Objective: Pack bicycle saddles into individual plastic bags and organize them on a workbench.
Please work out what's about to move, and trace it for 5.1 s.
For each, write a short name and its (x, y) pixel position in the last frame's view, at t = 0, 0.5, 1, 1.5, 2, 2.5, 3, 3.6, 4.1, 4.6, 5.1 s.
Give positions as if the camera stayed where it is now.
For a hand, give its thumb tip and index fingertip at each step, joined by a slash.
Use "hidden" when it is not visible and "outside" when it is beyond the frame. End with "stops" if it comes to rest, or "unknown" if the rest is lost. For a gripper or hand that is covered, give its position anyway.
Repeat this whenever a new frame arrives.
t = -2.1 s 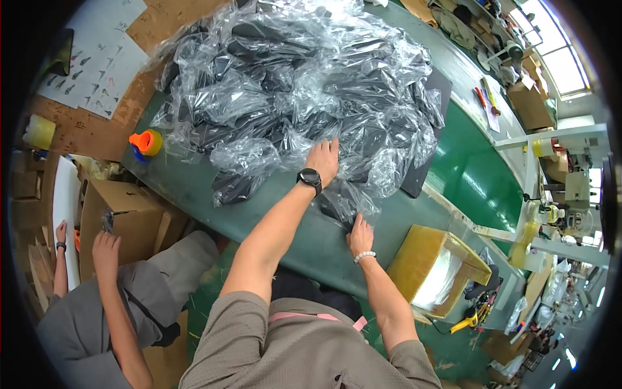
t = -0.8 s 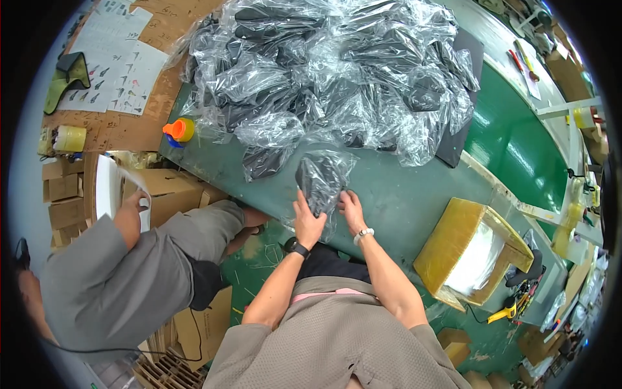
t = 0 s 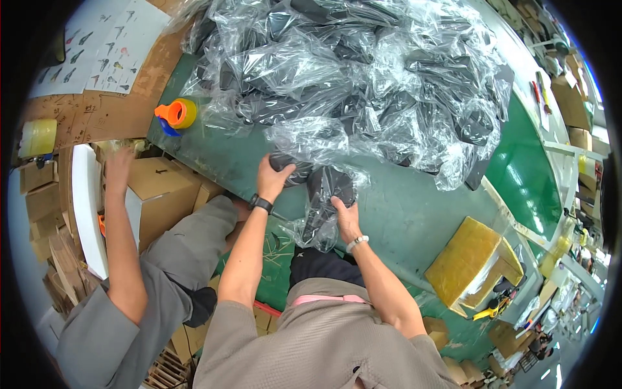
black saddle in clear bag: (326, 197) (330, 202) (330, 202) (330, 202) (330, 202) (330, 202) (330, 202) (330, 202) (317, 188) (261, 168) (267, 166)
black saddle in clear bag: (295, 159) (278, 202) (389, 228) (390, 236) (419, 254) (419, 254) (419, 254) (388, 223) (333, 225) (270, 205) (268, 205)
black saddle in clear bag: hidden hidden (419, 148) (428, 149) (436, 211) (428, 258) (396, 253) (389, 225) (342, 221) (285, 207) (287, 208)
left hand: (290, 165)/(268, 154) (271, 227)/(261, 222) (365, 261)/(373, 250) (360, 235)/(359, 229) (403, 226)/(406, 203) (406, 278)/(405, 246) (382, 257)/(397, 237) (381, 232)/(370, 212) (313, 195)/(299, 185) (258, 174)/(251, 171) (352, 132)/(352, 109)
right hand: (334, 197)/(343, 193) (367, 207)/(368, 200) (395, 214)/(402, 208) (426, 158)/(432, 160) (447, 227)/(449, 236) (442, 258)/(446, 251) (397, 264)/(399, 251) (380, 232)/(384, 225) (339, 224)/(350, 214) (289, 209)/(297, 206) (391, 179)/(394, 178)

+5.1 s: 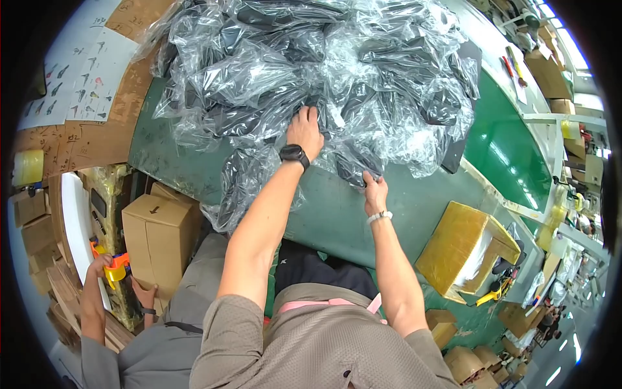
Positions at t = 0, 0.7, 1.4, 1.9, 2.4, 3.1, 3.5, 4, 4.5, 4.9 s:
black saddle in clear bag: (311, 109) (311, 176) (370, 204) (352, 211) hidden hidden hidden hidden hidden hidden
black saddle in clear bag: (358, 164) (380, 227) (401, 228) (374, 223) (359, 216) (297, 215) (301, 212) stops
black saddle in clear bag: hidden hidden hidden hidden (336, 120) (336, 120) (336, 120) (338, 109) (370, 172) (383, 231)
black saddle in clear bag: hidden hidden hidden hidden hidden hidden (398, 135) (405, 140) (391, 227) (405, 228)
left hand: (317, 132)/(314, 109) (313, 198)/(321, 188) (368, 244)/(367, 239) (363, 228)/(350, 214) (294, 231)/(271, 213) (273, 202)/(252, 182) (275, 208)/(253, 187) (348, 137)/(324, 119) (359, 182)/(360, 182) (375, 254)/(375, 233)
right hand: (365, 173)/(368, 173) (398, 246)/(397, 244) (400, 246)/(398, 237) (384, 239)/(392, 233) (366, 219)/(379, 200) (307, 198)/(316, 197) (394, 143)/(394, 148) (413, 150)/(409, 153) (368, 260)/(371, 246) (411, 231)/(406, 228)

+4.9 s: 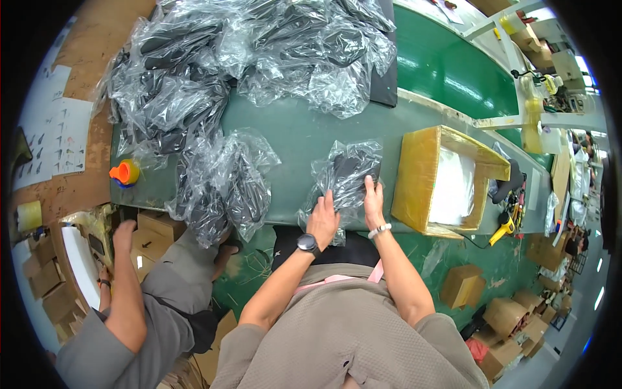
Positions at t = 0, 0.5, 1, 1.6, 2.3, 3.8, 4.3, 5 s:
black saddle in clear bag: (354, 175) (340, 181) (285, 169) (278, 171) (273, 171) stops
black saddle in clear bag: hidden hidden hidden (181, 134) (188, 136) (341, 199) (349, 178) hidden
black saddle in clear bag: hidden hidden hidden hidden hidden (361, 157) (357, 154) (374, 179)
left hand: (336, 213)/(325, 190) (316, 203)/(300, 191) (258, 197)/(236, 188) (224, 202)/(207, 199) (173, 144)/(177, 146) (330, 186)/(330, 183) (350, 157)/(330, 133) (318, 75)/(305, 53)
right hand: (368, 178)/(366, 179) (352, 173)/(355, 170) (290, 161)/(299, 157) (291, 171)/(305, 165) (303, 151)/(322, 137) (341, 199)/(348, 186) (358, 164)/(367, 165) (380, 182)/(385, 182)

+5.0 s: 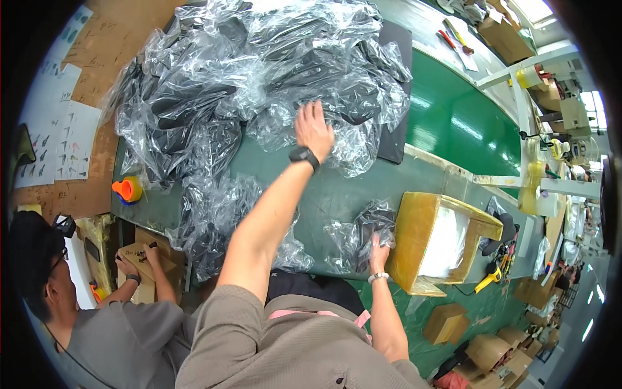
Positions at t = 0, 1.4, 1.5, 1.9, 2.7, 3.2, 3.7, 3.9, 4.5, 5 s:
black saddle in clear bag: (306, 117) (313, 224) (313, 224) (313, 224) (313, 224) (313, 224) hidden hidden hidden hidden
black saddle in clear bag: (352, 146) (339, 156) (339, 164) (334, 183) (318, 190) (353, 248) (325, 219) (327, 216) (328, 218) (326, 221)
left hand: (330, 127)/(320, 104) (315, 242)/(311, 235) (320, 236)/(316, 230) (332, 243)/(329, 235) (318, 249)/(311, 235) (349, 255)/(344, 228) (327, 221)/(311, 219) (326, 221)/(307, 216) (328, 221)/(310, 220) (324, 218)/(296, 206)
right hand: (375, 234)/(380, 233) (367, 172)/(369, 175) (365, 180)/(367, 182) (347, 190)/(352, 189) (331, 192)/(333, 192) (370, 252)/(368, 243) (333, 214)/(345, 199) (333, 210)/(352, 198) (338, 205)/(351, 201) (342, 221)/(363, 207)

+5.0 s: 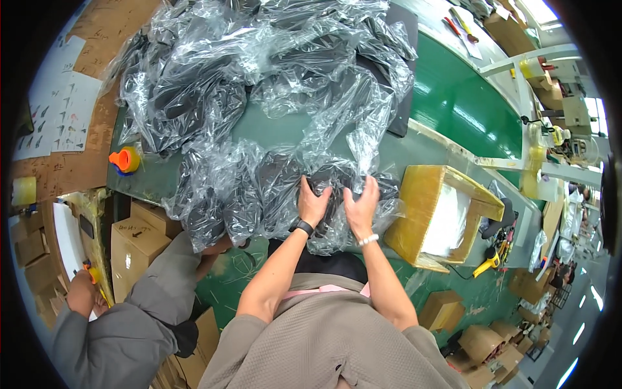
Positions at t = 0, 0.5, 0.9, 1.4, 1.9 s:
black saddle in clear bag: (243, 202) (243, 202) (243, 202) (250, 204) (257, 208)
black saddle in clear bag: (333, 190) (338, 193) (343, 194) (351, 193) (351, 193)
left hand: (331, 188)/(303, 175) (339, 189)/(309, 177) (341, 194)/(314, 178) (180, 218)/(171, 232) (161, 140)/(166, 143)
right hand: (349, 190)/(371, 177) (374, 201)/(404, 198) (381, 199)/(409, 194) (285, 193)/(301, 189) (296, 199)/(302, 200)

